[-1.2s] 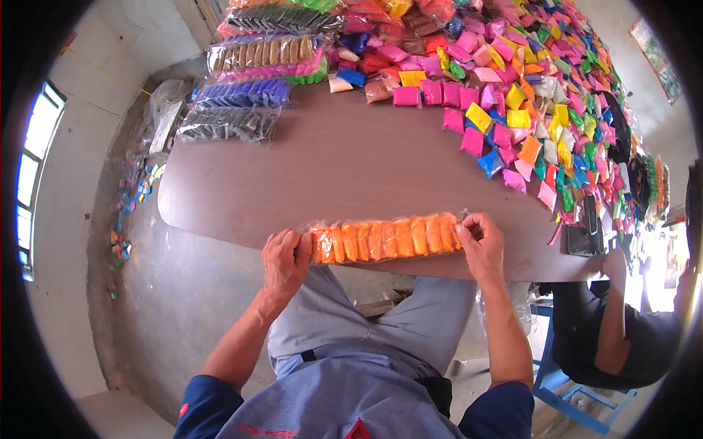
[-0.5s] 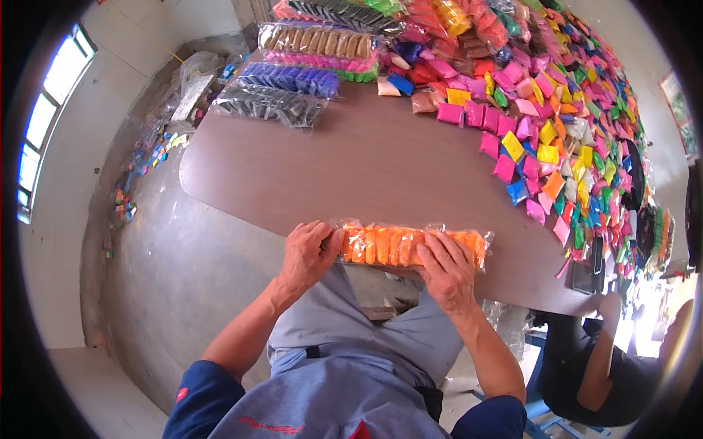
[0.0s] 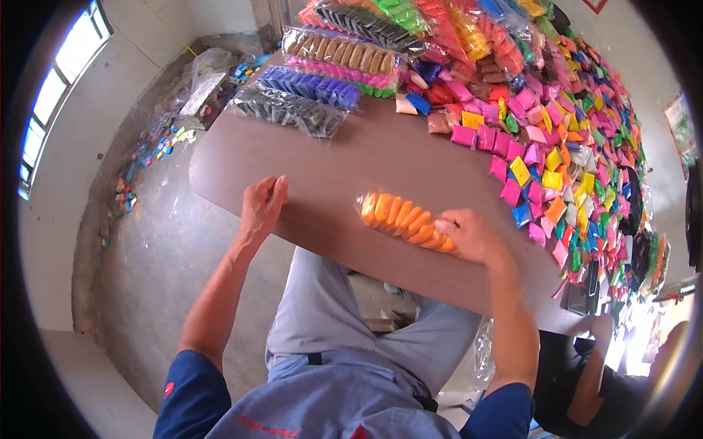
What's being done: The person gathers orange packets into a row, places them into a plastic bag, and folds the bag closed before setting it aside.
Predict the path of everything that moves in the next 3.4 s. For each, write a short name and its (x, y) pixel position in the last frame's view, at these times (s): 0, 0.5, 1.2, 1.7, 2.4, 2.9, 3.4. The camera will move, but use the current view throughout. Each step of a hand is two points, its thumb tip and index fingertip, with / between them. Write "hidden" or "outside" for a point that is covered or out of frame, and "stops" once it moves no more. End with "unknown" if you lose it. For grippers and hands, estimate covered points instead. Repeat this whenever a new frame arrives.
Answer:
clear plastic bag of orange packets: (412, 222) (427, 207) (369, 182) (275, 147) (272, 121) (277, 126) (277, 126)
left hand: (285, 179)/(277, 201) (290, 187)/(281, 200) (299, 197)/(288, 207) (296, 201)/(285, 213) (295, 199)/(287, 210) (300, 198)/(291, 207) (314, 198)/(305, 206)
right hand: (439, 228)/(442, 228) (436, 194)/(446, 167) (351, 202)/(352, 159) (258, 159)/(253, 129) (253, 132)/(257, 102) (439, 217)/(448, 202) (449, 234)/(459, 224)

